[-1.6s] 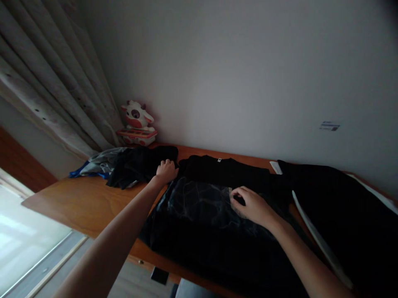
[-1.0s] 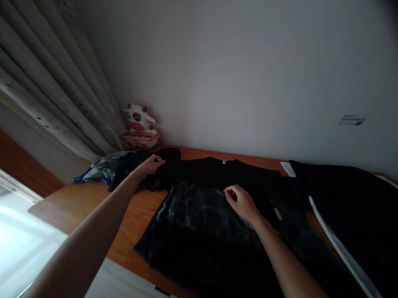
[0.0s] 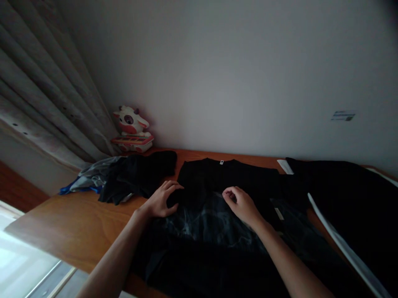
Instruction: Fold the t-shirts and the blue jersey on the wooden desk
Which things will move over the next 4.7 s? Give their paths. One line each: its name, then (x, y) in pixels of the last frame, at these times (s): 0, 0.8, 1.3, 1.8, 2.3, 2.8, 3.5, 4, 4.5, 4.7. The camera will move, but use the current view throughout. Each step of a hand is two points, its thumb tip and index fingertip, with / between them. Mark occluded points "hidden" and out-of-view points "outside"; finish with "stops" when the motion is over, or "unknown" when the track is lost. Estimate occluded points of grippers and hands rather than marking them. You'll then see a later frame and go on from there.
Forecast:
black t-shirt with marbled print: (210, 225) (207, 224) (210, 226) (219, 228) (220, 226) (216, 225) (221, 230) stops
left hand: (176, 205)/(184, 189) (175, 199)/(180, 196) (194, 175)/(193, 171) (197, 179)/(197, 173) unknown
right hand: (223, 193)/(223, 196) (208, 185)/(208, 179) (208, 188)/(205, 182) (197, 199)/(203, 184) (225, 174)/(223, 172) (233, 175)/(233, 176) (310, 190)/(312, 187) (340, 191)/(331, 191) (301, 177)/(294, 175) (311, 174)/(291, 175)

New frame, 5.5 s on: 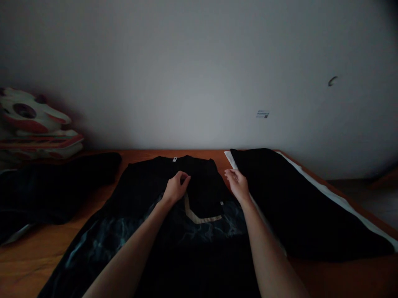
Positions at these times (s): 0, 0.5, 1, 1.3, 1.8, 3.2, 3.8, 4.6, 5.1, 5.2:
left hand: (189, 176)/(187, 178) (185, 181)/(187, 180) (181, 182)/(185, 179) (179, 178)/(182, 177) (180, 181)/(180, 176) (210, 202)/(204, 184) (200, 193)/(192, 179) (158, 178)/(152, 172) (151, 195)/(150, 184) (150, 199)/(147, 186)
right hand: (225, 170)/(225, 171) (217, 179)/(218, 174) (198, 208)/(200, 202) (206, 204)/(201, 202) (213, 187)/(212, 181) (202, 174)/(203, 167) (202, 174)/(203, 170) (193, 189)/(194, 180) (189, 192)/(195, 180) (190, 192)/(195, 180)

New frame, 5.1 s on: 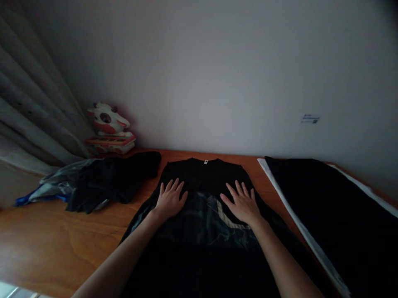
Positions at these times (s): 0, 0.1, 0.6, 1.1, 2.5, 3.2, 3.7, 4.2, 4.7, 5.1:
black t-shirt with marbled print: (203, 231) (205, 229) (210, 213) (210, 216) (213, 221) (210, 208) (208, 223) (206, 241) (209, 225) (209, 216)
left hand: (187, 191)/(186, 181) (186, 194)/(183, 182) (193, 184)/(190, 173) (187, 187)/(186, 183) (136, 219)/(136, 224) (146, 215)/(143, 200) unknown
right hand: (222, 195)/(227, 183) (223, 194)/(227, 183) (227, 185)/(231, 176) (239, 191)/(237, 188) (327, 269)/(308, 249) (311, 255)/(311, 253) unknown

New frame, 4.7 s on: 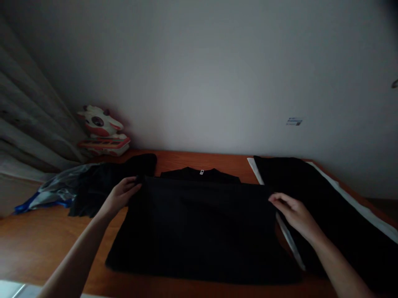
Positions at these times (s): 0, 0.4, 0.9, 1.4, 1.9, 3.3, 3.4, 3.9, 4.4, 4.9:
black t-shirt with marbled print: (202, 223) (199, 208) (202, 196) (205, 206) (206, 227) (206, 216) (205, 219) (229, 238) outside (355, 214)
left hand: (143, 186)/(139, 183) (151, 176)/(153, 173) (158, 176)/(157, 169) (136, 225)/(133, 216) (184, 231)/(186, 213) (165, 183)/(157, 178) (163, 182)/(157, 179) (166, 186)/(168, 186) (234, 144)/(233, 140) (268, 188)/(268, 181)
right hand: (269, 199)/(270, 203) (259, 188)/(255, 182) (253, 191)/(252, 188) (274, 240)/(272, 231) (225, 241)/(225, 221) (238, 190)/(243, 185) (238, 189)/(243, 185) (252, 210)/(251, 210) (343, 243)/(333, 241) (342, 230)/(351, 228)

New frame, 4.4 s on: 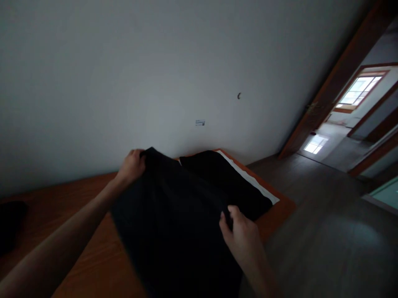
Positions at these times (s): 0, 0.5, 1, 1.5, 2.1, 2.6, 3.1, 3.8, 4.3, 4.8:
black t-shirt with marbled print: (176, 223) (219, 191) (208, 194) stops
black t-shirt with pink and white logo: (9, 225) (9, 225) (9, 225) (9, 225) hidden (59, 283) (103, 249) (95, 251) (108, 239) (78, 248)
left hand: (144, 156)/(145, 151) (184, 188)/(185, 181) (87, 247)/(97, 235) outside outside (0, 280)/(50, 290) (67, 255)/(63, 237) (35, 253)/(36, 258) unknown
right hand: (223, 212)/(221, 212) (231, 197)/(236, 193) (138, 222)/(138, 224) (134, 224)/(144, 222) (131, 228)/(141, 226) (131, 231)/(134, 217) (161, 198)/(166, 197) (149, 210)/(155, 209) (156, 201)/(162, 195) (131, 223)/(138, 223)

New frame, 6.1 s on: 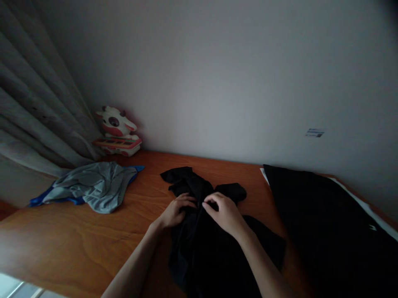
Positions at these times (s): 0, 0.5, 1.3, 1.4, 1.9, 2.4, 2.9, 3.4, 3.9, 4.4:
black t-shirt with pink and white logo: (213, 234) (214, 233) (209, 224) (206, 225) (207, 224) (213, 221) (211, 224) (210, 238) (209, 225) (203, 238)
left hand: (180, 214)/(196, 209) (160, 182)/(157, 182) (186, 193)/(185, 194) (183, 194)/(183, 194) (153, 181)/(145, 177) (202, 244)/(201, 215) (197, 295)/(204, 261) (152, 229)/(152, 227) (187, 240)/(188, 223) (188, 203)/(186, 189)
right hand: (204, 209)/(202, 206) (222, 191)/(224, 191) (224, 203)/(229, 192) (226, 204)/(233, 194) (250, 198)/(252, 197) (241, 200)/(250, 198) (248, 245)/(246, 235) outside/(292, 284) (246, 269)/(243, 238) (269, 205)/(273, 201)

